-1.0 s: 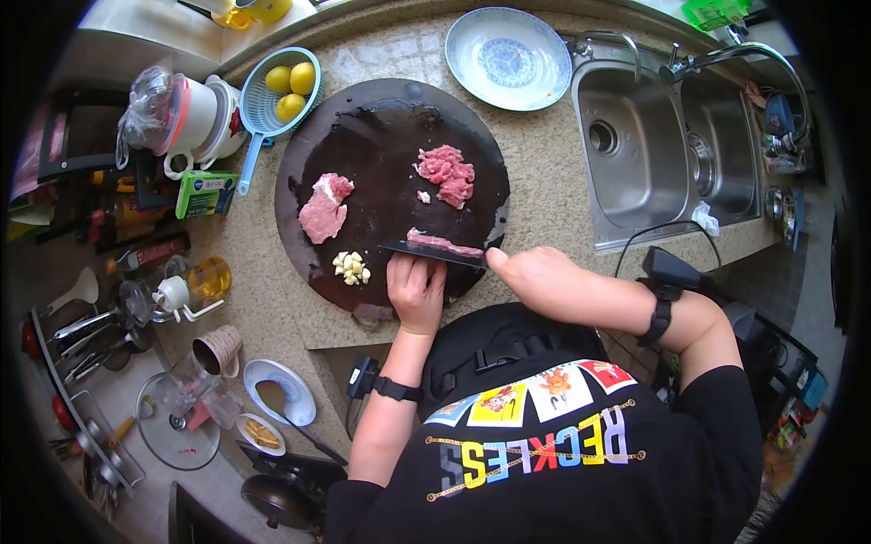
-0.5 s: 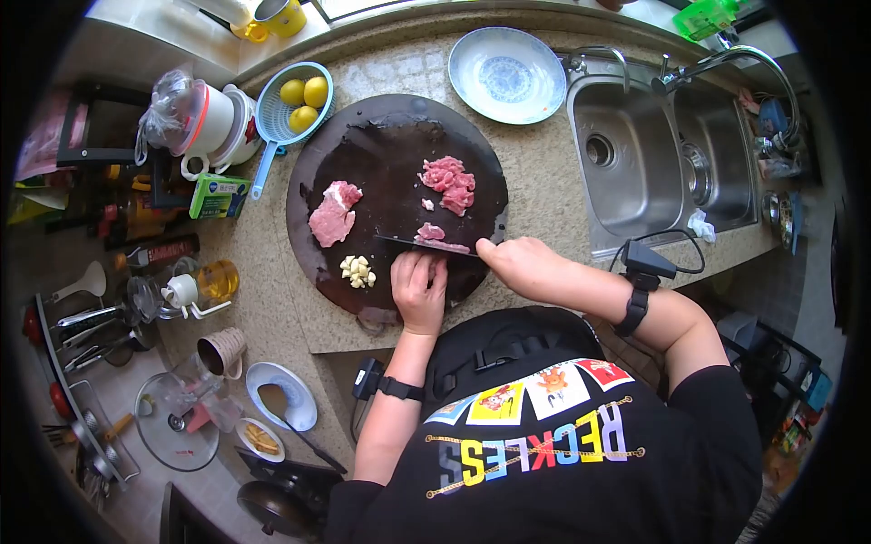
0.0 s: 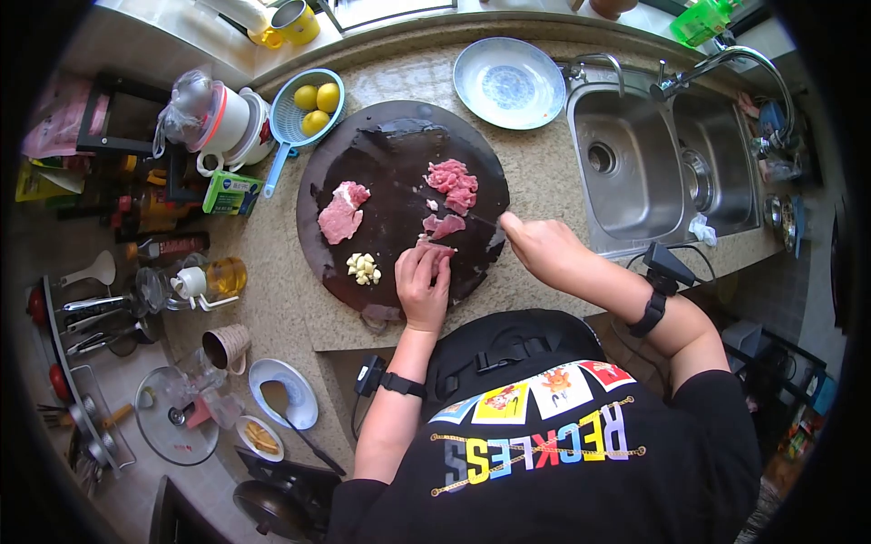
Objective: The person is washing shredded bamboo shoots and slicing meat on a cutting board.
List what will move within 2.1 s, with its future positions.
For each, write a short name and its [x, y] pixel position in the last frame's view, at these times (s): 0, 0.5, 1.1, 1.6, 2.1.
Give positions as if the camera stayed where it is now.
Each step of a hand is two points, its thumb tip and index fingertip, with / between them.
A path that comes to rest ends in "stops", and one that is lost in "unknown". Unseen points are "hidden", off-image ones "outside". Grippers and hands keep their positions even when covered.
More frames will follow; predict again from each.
dark-bladed cleaver: [464, 215] [420, 239] [458, 245] [458, 260] [455, 260]
right hand: [516, 240]/[517, 229] [485, 267]/[479, 252] [525, 266]/[522, 254] [530, 280]/[522, 270] [520, 280]/[511, 266]

